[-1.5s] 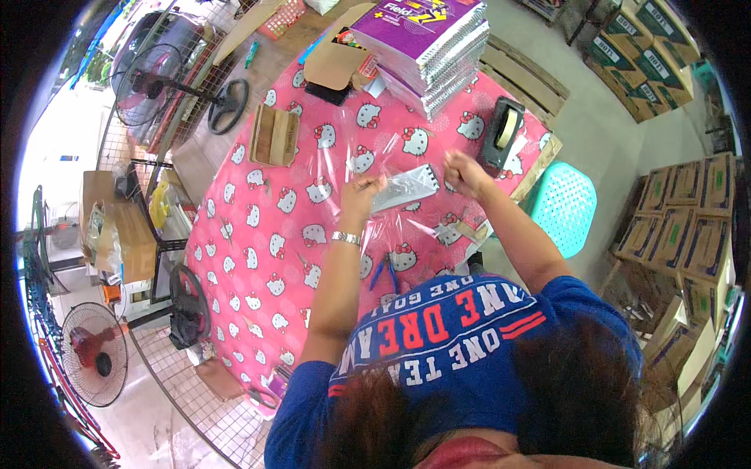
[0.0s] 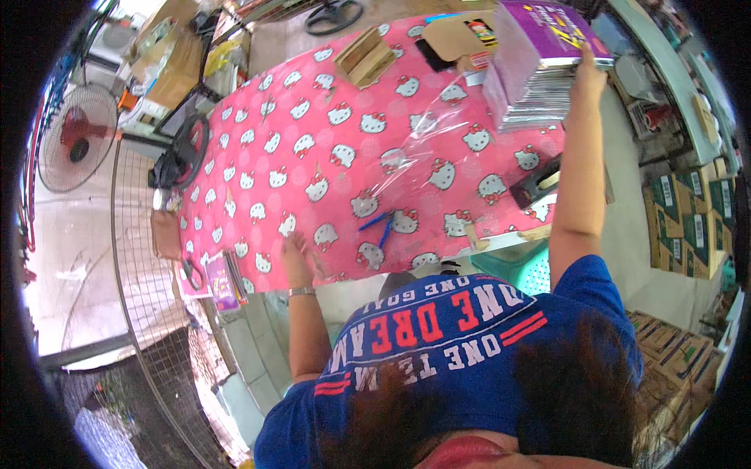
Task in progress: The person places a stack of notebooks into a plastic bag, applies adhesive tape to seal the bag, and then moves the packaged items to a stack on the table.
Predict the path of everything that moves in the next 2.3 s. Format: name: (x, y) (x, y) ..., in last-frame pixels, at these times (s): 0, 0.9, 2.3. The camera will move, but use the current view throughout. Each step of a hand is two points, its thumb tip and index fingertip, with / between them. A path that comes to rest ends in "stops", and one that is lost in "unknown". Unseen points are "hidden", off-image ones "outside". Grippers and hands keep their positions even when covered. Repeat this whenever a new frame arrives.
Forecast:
unwrapped stack of purple spiral notebooks: (225, 281) (230, 279) (445, 209)
left hand: (288, 236)/(294, 232) (227, 283)/(231, 285) (412, 245)/(412, 207)
right hand: (578, 44)/(585, 60) (255, 283)/(262, 270) (449, 243)/(463, 206)

